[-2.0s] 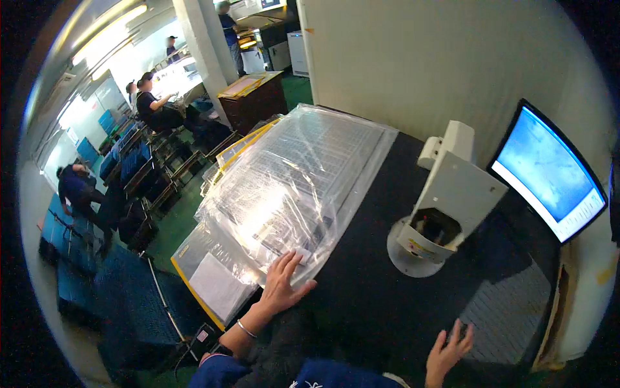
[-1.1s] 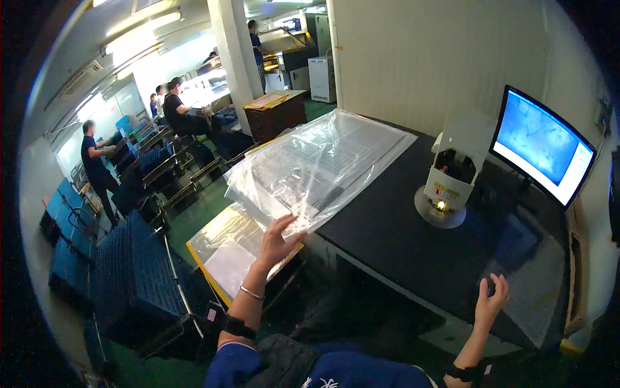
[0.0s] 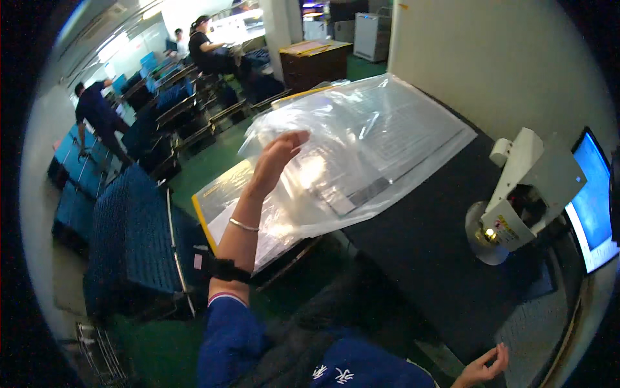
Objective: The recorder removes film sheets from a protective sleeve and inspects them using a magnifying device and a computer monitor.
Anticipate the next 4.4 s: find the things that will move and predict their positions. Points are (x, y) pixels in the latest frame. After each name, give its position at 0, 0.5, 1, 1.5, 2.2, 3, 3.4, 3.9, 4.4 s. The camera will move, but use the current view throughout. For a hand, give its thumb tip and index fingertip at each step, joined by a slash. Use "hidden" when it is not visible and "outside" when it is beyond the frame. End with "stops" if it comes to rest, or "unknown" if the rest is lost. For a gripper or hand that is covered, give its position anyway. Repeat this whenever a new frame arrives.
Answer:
transparent film sheet with black dots: hidden hidden hidden hidden (316, 173) (264, 190) (143, 141) (342, 180) (345, 217)
left hand: (293, 143)/(301, 133) (305, 155)/(298, 150) (333, 200)/(319, 162) (307, 165)/(307, 162) (252, 196)/(250, 185) (226, 209)/(223, 203) (122, 121)/(119, 108) (324, 225)/(335, 221) (272, 236)/(249, 220)
right hand: (500, 347)/(502, 345) (494, 352)/(494, 350) (495, 352)/(495, 350) (493, 352)/(494, 350) (494, 353)/(495, 349) (493, 350)/(494, 349) (494, 352)/(494, 350) (463, 289)/(443, 276) (425, 264)/(428, 245)

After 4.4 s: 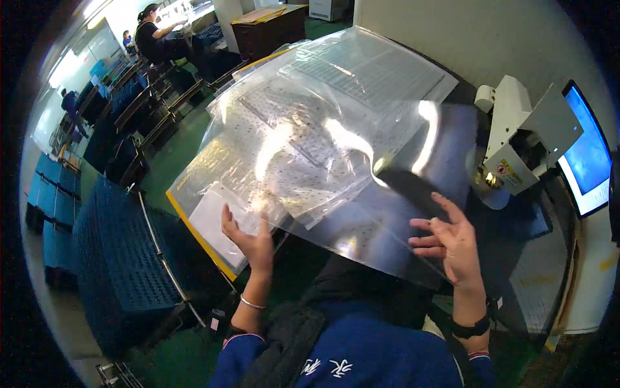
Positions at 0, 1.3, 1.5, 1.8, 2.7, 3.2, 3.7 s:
transparent film sheet with black dots: (344, 179) (444, 174) (480, 172) (483, 166) (551, 157) (547, 122) (559, 98)
left hand: (264, 216)/(235, 205) (312, 215)/(295, 165) (277, 198)/(268, 165) (257, 188)/(248, 160) (331, 105)/(311, 63) (312, 78)/(291, 47) (295, 101)/(266, 71)
right hand: (438, 218)/(436, 197) (537, 285)/(545, 268) (534, 294)/(544, 275) (532, 301)/(543, 284) (593, 257)/(601, 225) (602, 233)/(606, 198) (587, 260)/(596, 225)

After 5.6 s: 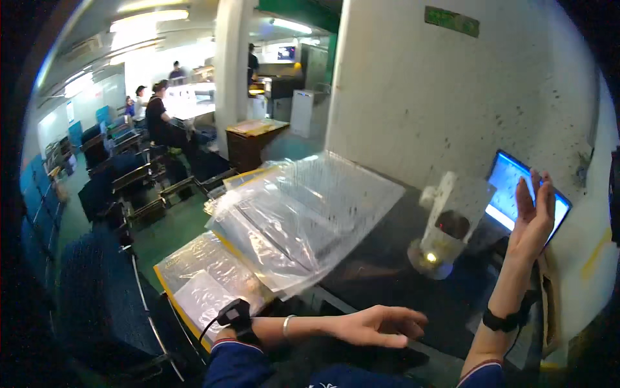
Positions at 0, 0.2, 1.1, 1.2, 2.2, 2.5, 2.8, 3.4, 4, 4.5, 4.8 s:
transparent film sheet with black dots: (455, 184) (483, 153) (483, 161) (483, 160) (481, 159) (479, 159) (480, 160) (480, 160) (481, 159) (399, 196) (292, 219)
left hand: (403, 325)/(420, 304) (374, 231)/(392, 225) (356, 191)/(358, 176) (354, 192)/(357, 176) (355, 193)/(357, 177) (355, 194)/(356, 178) (355, 194)/(357, 179) (355, 195)/(357, 180) (353, 195)/(354, 179) (272, 230)/(273, 217) (242, 261)/(241, 252)
right hand: (548, 185)/(542, 174) (587, 212)/(585, 200) (597, 235)/(599, 229) stops

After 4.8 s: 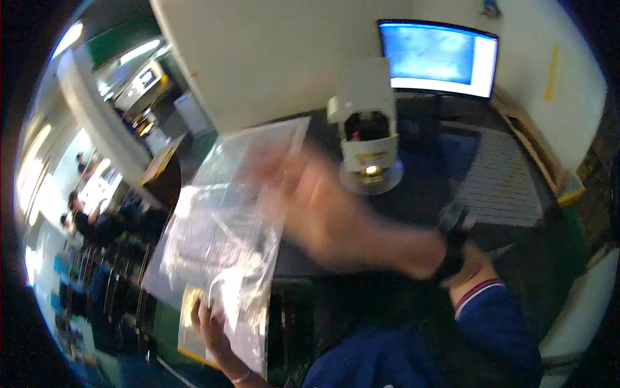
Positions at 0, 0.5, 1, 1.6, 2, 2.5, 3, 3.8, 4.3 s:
transparent film sheet with black dots: (213, 238) (223, 240) (223, 240) (222, 243) (225, 241) (223, 241) (223, 241) (226, 237) (227, 237)
left hand: (204, 308)/(200, 300) (207, 309)/(205, 298) (207, 302)/(204, 296) (214, 306)/(204, 295) (215, 304)/(207, 294) (213, 304)/(204, 295) (215, 303)/(206, 294) (217, 301)/(208, 292) (208, 298)/(213, 293)

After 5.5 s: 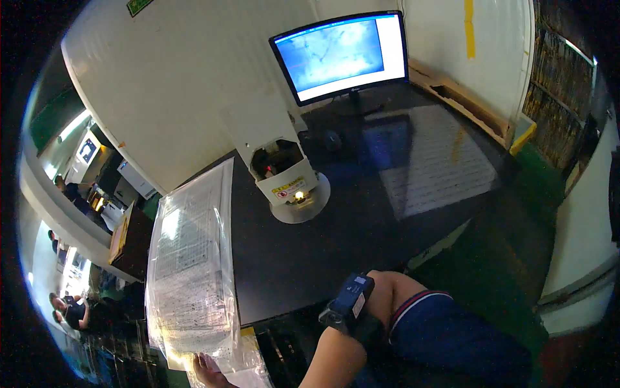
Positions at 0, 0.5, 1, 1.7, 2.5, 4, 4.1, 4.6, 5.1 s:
large clear plastic sleeve of films: (192, 259) (192, 259) (192, 259) (192, 259) (192, 259) (192, 259) (192, 259) (193, 277) (188, 261)
transparent film sheet with black dots: (194, 301) (193, 300) (194, 301) (194, 302) (195, 301) (198, 311) (197, 312) (168, 364) (179, 361)
left hand: (193, 359)/(195, 353) (192, 361)/(195, 356) (194, 362)/(196, 355) (196, 362)/(198, 356) (196, 361)/(198, 356) (190, 354)/(191, 352) (189, 353)/(189, 350) outside outside

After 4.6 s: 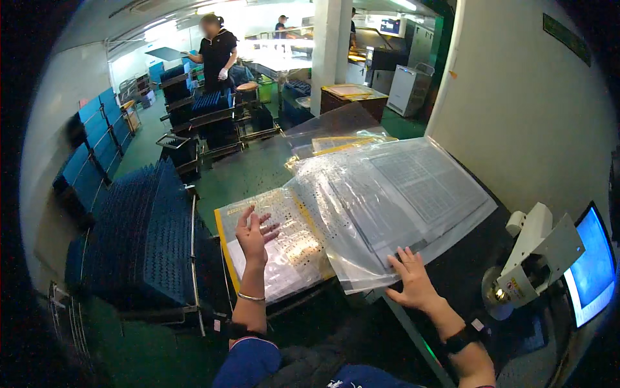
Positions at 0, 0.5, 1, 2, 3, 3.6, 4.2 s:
large clear plastic sleeve of films: (392, 204) (401, 192) (445, 147) (404, 192) (403, 201) (403, 201) (397, 202)
transparent film sheet with black dots: (295, 194) (294, 200) (309, 192) (357, 224) (377, 205) hidden hidden
left hand: (257, 215)/(258, 207) (245, 229)/(243, 222) (232, 240)/(231, 231) (329, 223)/(334, 218) (367, 223)/(364, 218) (365, 225)/(339, 204) (337, 197)/(326, 203)
right hand: (389, 290)/(393, 257) (405, 246)/(403, 233) (496, 168)/(499, 168) (414, 242)/(411, 232) (438, 341)/(446, 324) (488, 373)/(491, 368) (491, 368)/(493, 367)

